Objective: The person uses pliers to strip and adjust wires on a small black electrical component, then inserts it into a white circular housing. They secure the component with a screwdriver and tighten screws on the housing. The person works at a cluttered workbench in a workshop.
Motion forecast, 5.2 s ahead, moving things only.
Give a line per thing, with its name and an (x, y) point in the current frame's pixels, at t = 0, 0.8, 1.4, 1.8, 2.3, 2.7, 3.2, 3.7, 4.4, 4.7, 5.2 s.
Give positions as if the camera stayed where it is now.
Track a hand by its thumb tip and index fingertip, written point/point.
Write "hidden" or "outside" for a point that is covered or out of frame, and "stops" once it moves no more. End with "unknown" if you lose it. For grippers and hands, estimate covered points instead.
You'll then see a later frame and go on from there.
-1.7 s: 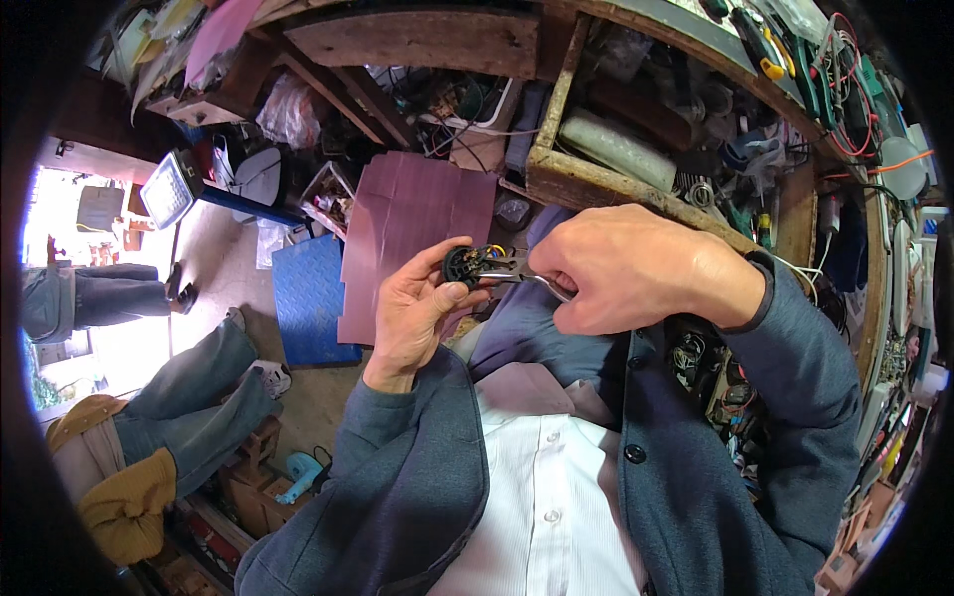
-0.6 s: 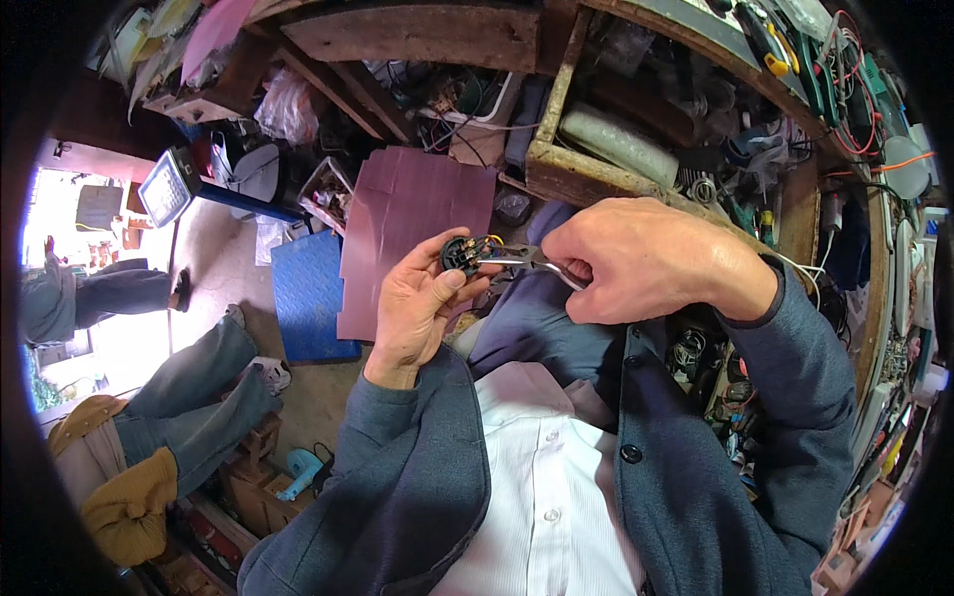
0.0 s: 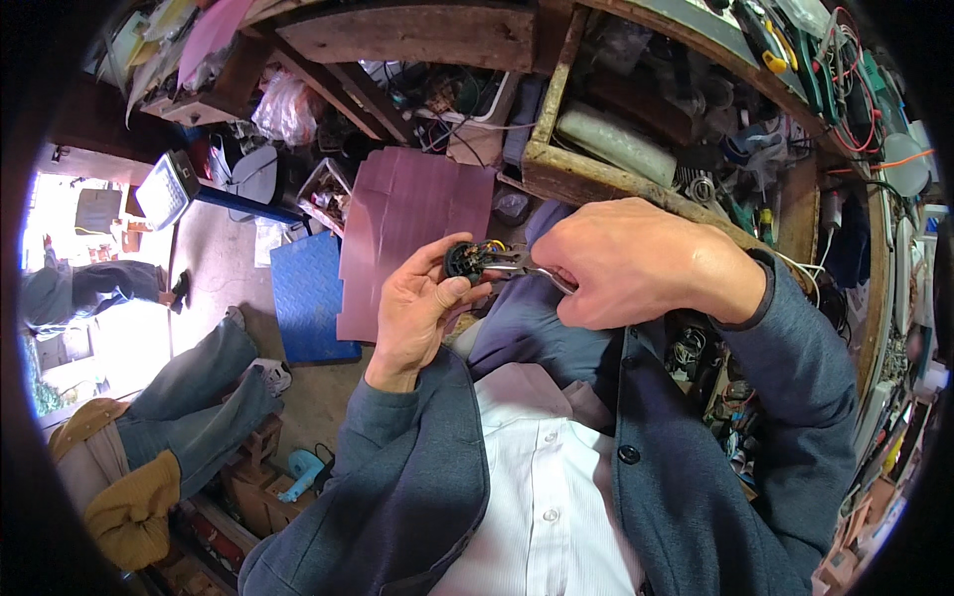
black round kettle connector with cord: (465, 262) (460, 248) (433, 158) (562, 88) (631, 79) (571, 94) (419, 14) (325, 164) (332, 264) (334, 268) (336, 276)
metal needle-nose pliers: (523, 264) (510, 253) (668, 156) (711, 195) stops
cream electric kettle: hidden outside outside outside outside hidden (297, 49) (304, 169) (326, 259) (325, 265) (331, 269)
left hand: (466, 278)/(463, 235) (468, 263)/(460, 222) (450, 180)/(434, 118) (595, 117)/(559, 60) outside unknown
right hand: (581, 293)/(580, 279) (565, 295)/(569, 277) (685, 166)/(693, 152) (565, 117)/(558, 9) (611, 109)/(624, 51) (548, 142)/(557, 57) (405, 77)/outside (342, 214)/(330, 107) (362, 289)/(346, 229) (366, 299)/(350, 244) (367, 301)/(354, 243)

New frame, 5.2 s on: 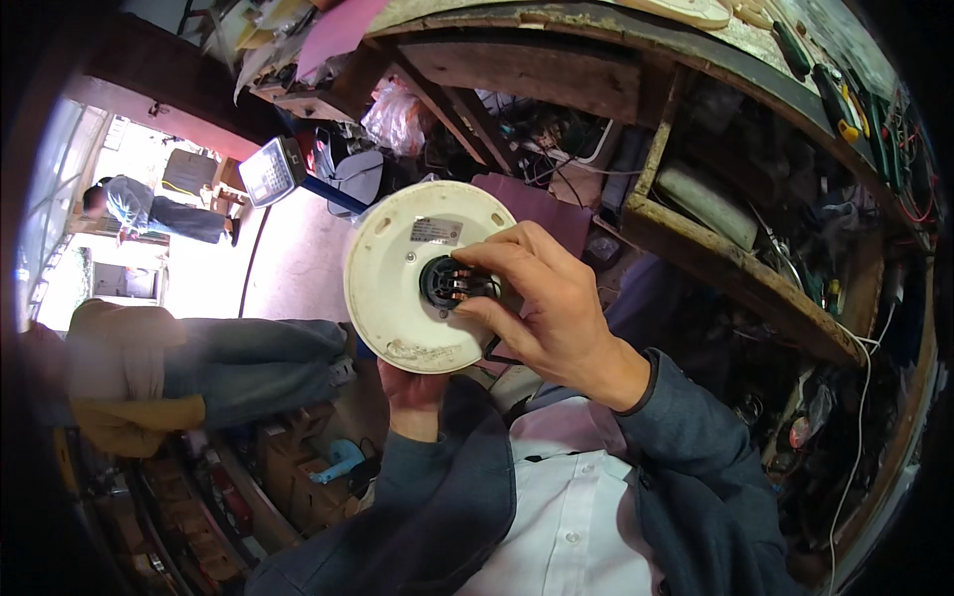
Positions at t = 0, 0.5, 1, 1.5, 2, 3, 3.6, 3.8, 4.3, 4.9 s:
black round kettle connector with cord: (446, 282) (447, 283) (461, 277) (595, 225) (754, 198) (726, 187) (740, 188) (759, 201) (628, 214) (608, 195)
cream electric kettle: (428, 277) (427, 280) (436, 269) outside outside outside stops
small cream circular housing: (753, 12) (753, 12) (753, 12) (753, 12) (753, 12) outside outside (603, 64) (550, 173) (583, 185)
left hand: (386, 324)/(407, 295) (393, 322)/(406, 297) (387, 312)/(391, 290) (238, 66)/(242, 73) outside outside outside (568, 63)/(590, 59) (509, 166)/(559, 148) (553, 214)/(572, 184)
right hand: (468, 309)/(469, 256) (474, 309)/(467, 259) (482, 300)/(482, 248) (602, 263)/(611, 203) (738, 221)/(763, 160) (714, 205)/(731, 166) (727, 204)/(742, 166) (741, 209)/(765, 179) (607, 237)/(600, 173) (589, 219)/(624, 166)

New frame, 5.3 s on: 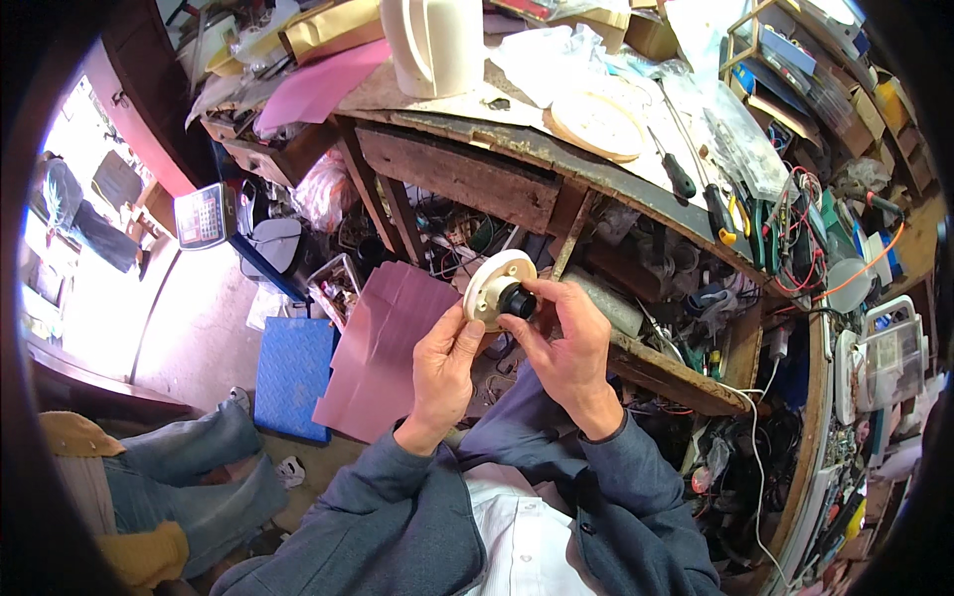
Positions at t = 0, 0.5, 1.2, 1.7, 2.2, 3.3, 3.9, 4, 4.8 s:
black round kettle connector with cord: (517, 301) (509, 305) (432, 310) (455, 324) (459, 319) (458, 318) (424, 298) (433, 297) (422, 307)
small cream circular housing: (498, 289) (492, 297) (436, 306) (455, 320) (460, 319) (430, 329) (414, 307) (424, 306) (423, 311)
left hand: (476, 323)/(481, 295) (475, 338)/(473, 301) (426, 313)/(415, 295) (455, 330)/(435, 303) (459, 323)/(438, 301) (459, 334)/(437, 305) (423, 299)/(422, 281) (429, 296)/(423, 280) (414, 305)/(414, 284)
right hand: (507, 319)/(532, 284) (500, 329)/(522, 296) (485, 352)/(480, 329) (476, 346)/(497, 336) (490, 348)/(492, 319) (474, 311)/(481, 280) (477, 318)/(485, 288) (477, 326)/(490, 291) (609, 163)/(616, 145)

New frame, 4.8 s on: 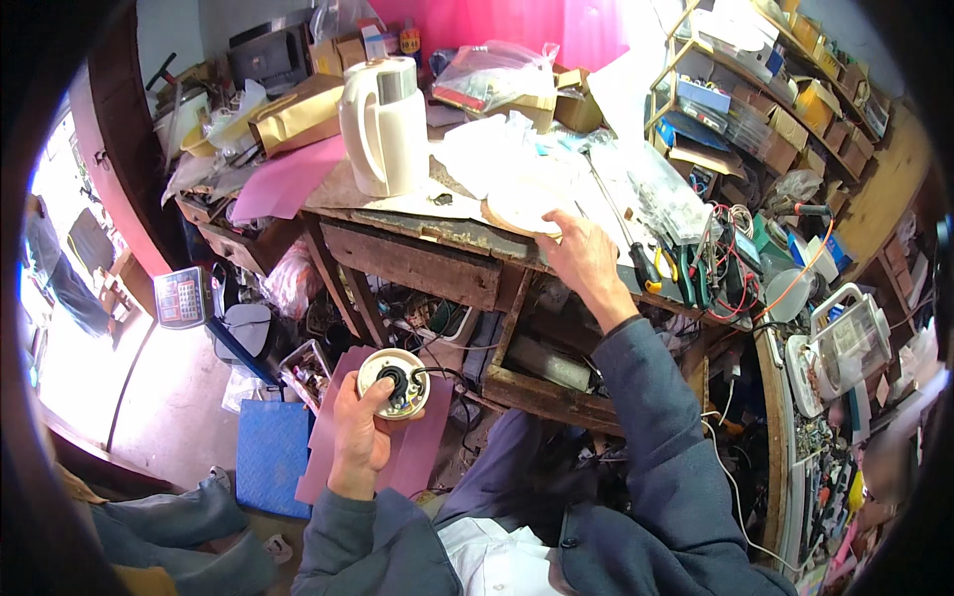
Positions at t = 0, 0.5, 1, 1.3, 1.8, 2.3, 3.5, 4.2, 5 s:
black round kettle connector with cord: (392, 381) (396, 376) (399, 365) (421, 361) (455, 354) (447, 363) (444, 371) (417, 379) (426, 376)
large cream disc cover with center hole: (525, 209) (541, 192) (410, 316) (385, 369) (432, 364) (434, 373) (429, 381) (414, 383) (425, 382)
left hand: (385, 380)/(383, 362) (388, 374)/(391, 358) (396, 372)/(396, 347) (401, 377)/(401, 351) (418, 377)/(421, 350) (414, 387)/(424, 361) (412, 385)/(420, 361) (345, 424)/(391, 370) (417, 388)/(418, 369)
right hand: (544, 241)/(549, 223) (575, 193)/(577, 191) (458, 339)/(461, 334) (413, 409)/(399, 390) (432, 410)/(463, 302) (451, 370)/(456, 330) (442, 370)/(443, 343) (434, 378)/(439, 343) (437, 381)/(444, 340)

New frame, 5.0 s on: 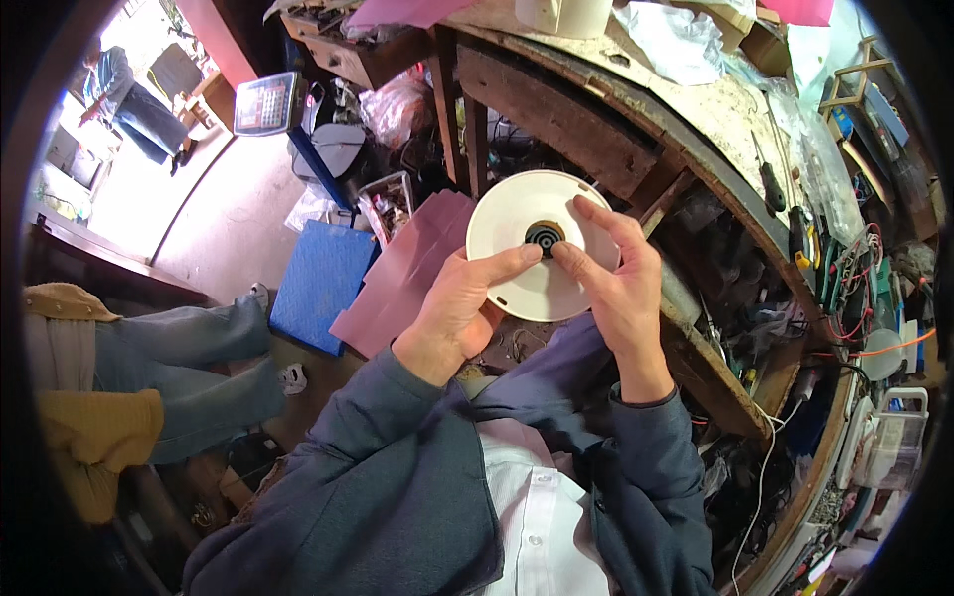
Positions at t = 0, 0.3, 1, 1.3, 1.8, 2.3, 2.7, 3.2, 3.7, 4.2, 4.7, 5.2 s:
black round kettle connector with cord: (546, 240) (542, 239) (539, 257) (539, 259) (533, 271) (534, 268) (535, 270) (533, 271) (527, 292) (531, 301) (528, 300) (511, 303)
large cream disc cover with center hole: (543, 246) (538, 247) (538, 264) (537, 263) (529, 269) (531, 272) (532, 273) (529, 273) (522, 290) (524, 297) (519, 298) (504, 304)
left hand: (533, 249)/(536, 228) (529, 246)/(532, 233) (527, 263)/(530, 250) (525, 265)/(530, 249) (522, 280)/(519, 249) (520, 274)/(521, 251) (521, 273)/(522, 249) (522, 276)/(521, 250) (518, 302)/(510, 272) (524, 314)/(515, 277) (511, 305)/(506, 272) (493, 298)/(497, 278)
right hand: (557, 251)/(578, 205) (582, 228)/(578, 199) (575, 216)/(570, 194) (575, 221)/(569, 194) (569, 232)/(568, 198) (568, 228)/(566, 203) (570, 237)/(572, 209) (568, 239)/(571, 213) (560, 253)/(564, 227) (566, 261)/(566, 237) (561, 267)/(562, 238) (541, 277)/(535, 246)

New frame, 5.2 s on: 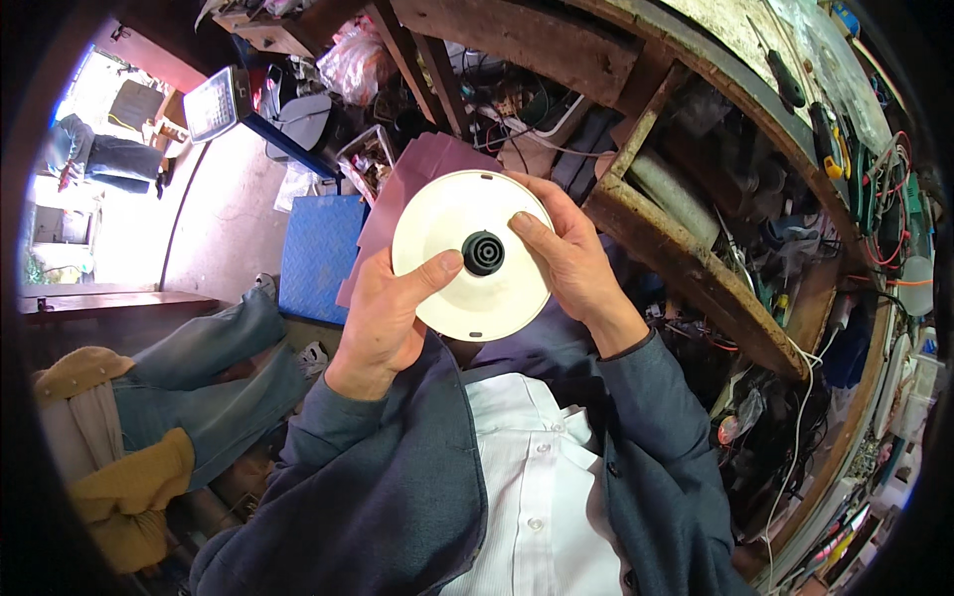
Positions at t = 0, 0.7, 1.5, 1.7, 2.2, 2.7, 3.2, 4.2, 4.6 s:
black round kettle connector with cord: (483, 252) (474, 270) hidden hidden hidden hidden hidden hidden hidden
small cream circular housing: hidden hidden (456, 260) (456, 264) (445, 223) (490, 157) (477, 142) (475, 151) (474, 150)
large cream disc cover with center hole: (475, 255) (480, 251) (455, 254) (454, 259) (447, 224) (489, 156) (479, 142) (478, 152) (476, 150)
left hand: (456, 252)/(464, 226) (438, 255)/(453, 210) (389, 258)/(428, 211) (441, 266)/(444, 217) (438, 233)/(429, 192) (479, 149)/(484, 119) (473, 135)/(473, 112) (468, 146)/(467, 126) (467, 146)/(466, 127)
right hand: (513, 216)/(504, 179) (510, 280)/(500, 226) (470, 308)/(461, 278) (467, 313)/(459, 285) (468, 300)/(458, 245) (613, 343)/(623, 317) (823, 506)/(832, 495) (863, 465)/(865, 451) (860, 460)/(861, 455)

